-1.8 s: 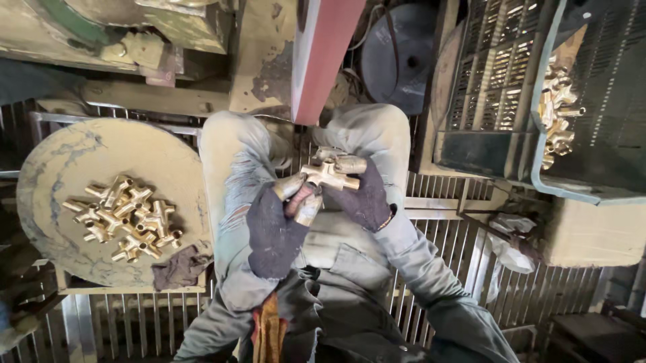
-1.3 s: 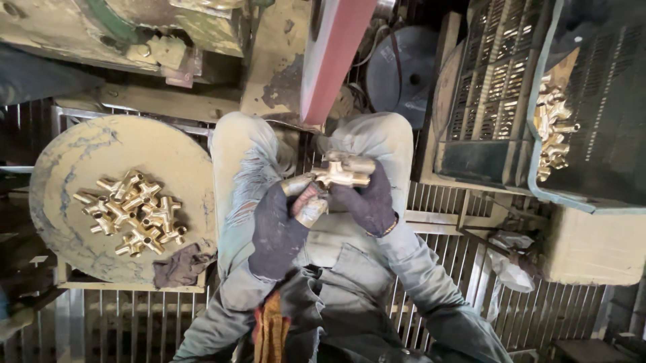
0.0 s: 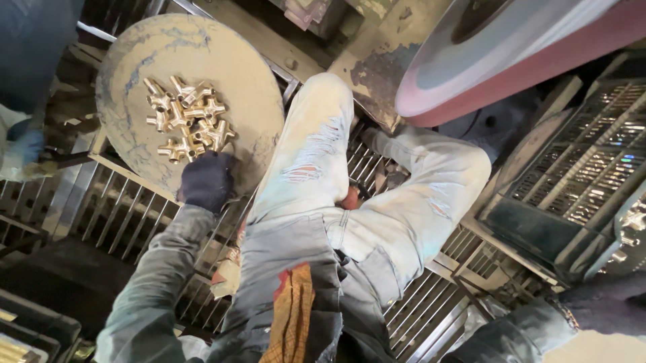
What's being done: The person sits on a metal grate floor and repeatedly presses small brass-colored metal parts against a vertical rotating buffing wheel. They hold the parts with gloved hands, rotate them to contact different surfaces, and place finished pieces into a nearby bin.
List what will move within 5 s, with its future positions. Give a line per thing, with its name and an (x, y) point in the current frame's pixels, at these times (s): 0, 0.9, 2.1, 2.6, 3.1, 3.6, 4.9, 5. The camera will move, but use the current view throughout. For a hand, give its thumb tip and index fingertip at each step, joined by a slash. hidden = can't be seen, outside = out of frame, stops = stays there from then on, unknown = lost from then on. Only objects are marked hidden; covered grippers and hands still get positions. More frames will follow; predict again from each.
brass cross-shaped fitting: hidden (218, 167) (234, 142) (381, 182) (407, 191) (394, 194) (423, 190) (423, 189)
left hand: (229, 171)/(229, 164) (223, 176)/(202, 173) (222, 155)/(223, 141) (363, 185)/(371, 169) (381, 201)/(390, 185) (360, 194)/(371, 177) (396, 193)/(405, 170) (395, 191)/(405, 171)
right hand: (617, 287)/(641, 294) (617, 280)/(633, 285) (576, 259)/(587, 259) (372, 201)/(409, 175) (417, 198)/(413, 170) (399, 206)/(403, 176) (419, 209)/(439, 188) (424, 206)/(440, 193)

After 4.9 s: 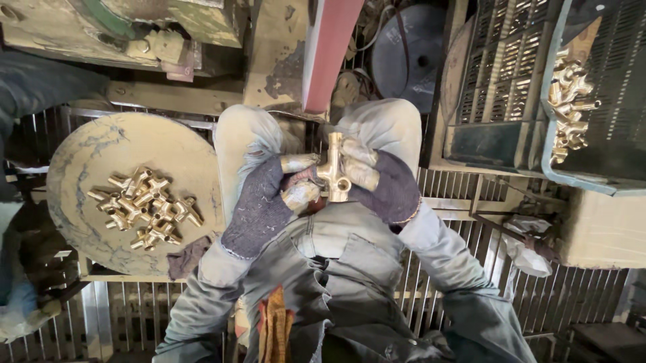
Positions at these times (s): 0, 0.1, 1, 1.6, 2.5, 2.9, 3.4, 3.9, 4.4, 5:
brass cross-shaped fitting: (334, 171) (333, 171) (319, 126) (318, 119) (328, 167) (320, 183) (325, 159) (322, 123) (319, 125) (340, 159)
left hand: (308, 188)/(309, 162) (307, 187)/(311, 163) (305, 129)/(310, 119) (306, 123)/(309, 113) (311, 187)/(314, 159) (306, 188)/(309, 166) (305, 167)/(312, 151) (307, 125)/(312, 118) (305, 123)/(308, 117) (312, 176)/(310, 154)
right hand: (343, 189)/(345, 164) (345, 184)/(345, 168) (331, 134)/(332, 115) (324, 116)/(338, 113) (337, 169)/(335, 168) (328, 189)/(335, 170) (335, 170)/(338, 153) (331, 129)/(333, 107) (324, 111)/(332, 119) (338, 176)/(334, 149)

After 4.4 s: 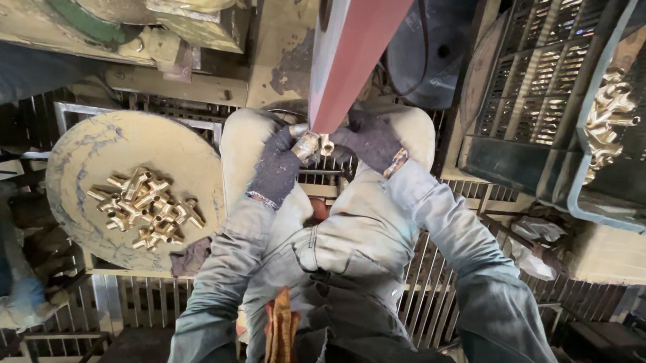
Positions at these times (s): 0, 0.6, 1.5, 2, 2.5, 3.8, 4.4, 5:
brass cross-shaped fitting: (324, 142) (345, 185) (315, 217) (321, 224) (329, 201) (324, 140) (327, 142) (317, 208)
left hand: (310, 140)/(313, 132) (315, 206)/(314, 182) (297, 226)/(301, 206) (300, 222)/(306, 201) (307, 212)/(317, 185) (313, 142)/(317, 131) (308, 152)/(309, 144) (298, 219)/(307, 206)
right hand: (330, 131)/(338, 134) (342, 201)/(340, 171) (320, 246)/(324, 209) (339, 227)/(333, 209) (343, 209)/(343, 196) (339, 135)/(344, 134) (336, 125)/(338, 142) (327, 219)/(331, 196)

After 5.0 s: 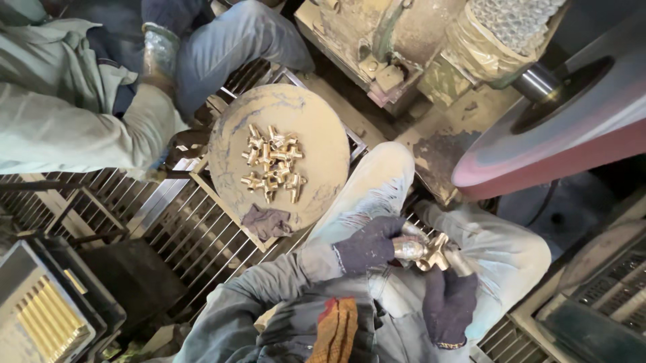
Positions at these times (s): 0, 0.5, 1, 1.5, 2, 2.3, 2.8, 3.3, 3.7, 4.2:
brass cross-shaped fitting: (434, 252) (464, 239) (459, 218) (456, 220) (451, 230) (451, 266) (431, 267) (429, 270) (417, 306) (436, 275)
left hand: (419, 249)/(428, 245) (443, 239)/(456, 231) (444, 212)/(450, 209) (446, 210)/(450, 205) (445, 221)/(451, 219) (418, 247)/(426, 236) (409, 265)/(416, 243) (409, 259)/(422, 243) (415, 277)/(437, 265) (416, 265)/(432, 251)
right hand: (435, 267)/(448, 253) (458, 253)/(484, 244) (465, 225)/(477, 218) (475, 225)/(466, 228) (465, 236)/(455, 230) (457, 276)/(447, 256) (430, 280)/(436, 257) (435, 285)/(430, 256) (397, 307)/(398, 279) (437, 280)/(455, 268)

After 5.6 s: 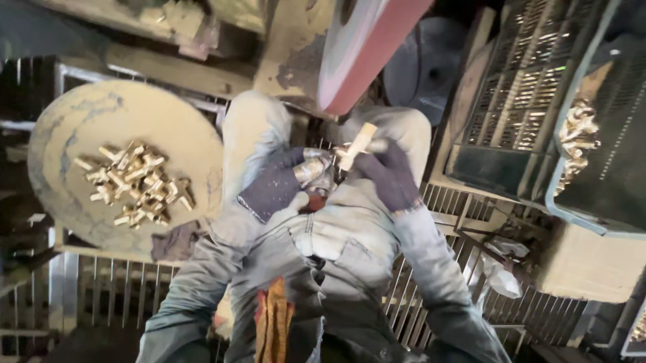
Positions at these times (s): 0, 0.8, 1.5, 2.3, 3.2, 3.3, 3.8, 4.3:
brass cross-shaped fitting: (182, 193) hidden hidden (286, 177) (319, 198) (322, 198) (334, 200) (313, 212)
left hand: (315, 167)/(324, 160) (182, 190)/(175, 185) (186, 199)/(180, 197) (249, 174)/(266, 162) (304, 192)/(305, 183) (297, 185)/(301, 176) (297, 206)/(305, 187) (295, 228)/(302, 212)
right hand: (364, 160)/(365, 153) (604, 195)/(595, 209) (588, 187)/(580, 196) (306, 216)/(319, 184) (324, 204)/(323, 182) (332, 199)/(331, 179) (342, 196)/(338, 179) (318, 216)/(312, 197)

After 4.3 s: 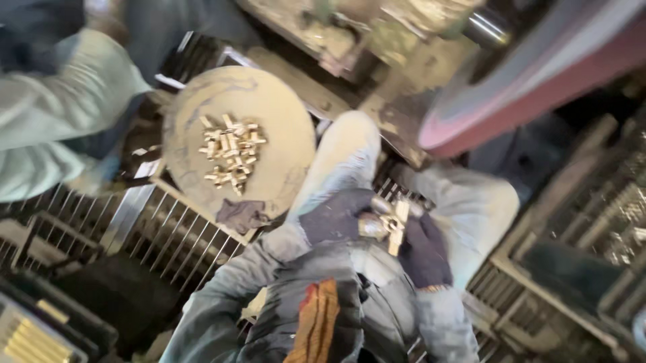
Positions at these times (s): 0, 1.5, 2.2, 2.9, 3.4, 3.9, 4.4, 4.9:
brass cross-shaped fitting: (396, 223) (438, 211) (412, 215) (419, 215) (432, 210) (425, 171) (425, 166) (420, 167)
left hand: (378, 228)/(387, 219) (370, 184)/(389, 183) (379, 210)/(394, 193) (398, 219)/(410, 198) (403, 208)/(415, 195) (410, 169)/(418, 166) (409, 162)/(414, 157) (410, 161)/(414, 155)
right hand: (395, 229)/(397, 210) (456, 218)/(446, 199) (401, 229)/(426, 198) (415, 236)/(433, 215) (436, 225)/(443, 216) (423, 191)/(437, 176) (421, 178)/(440, 164) (437, 163)/(441, 170)

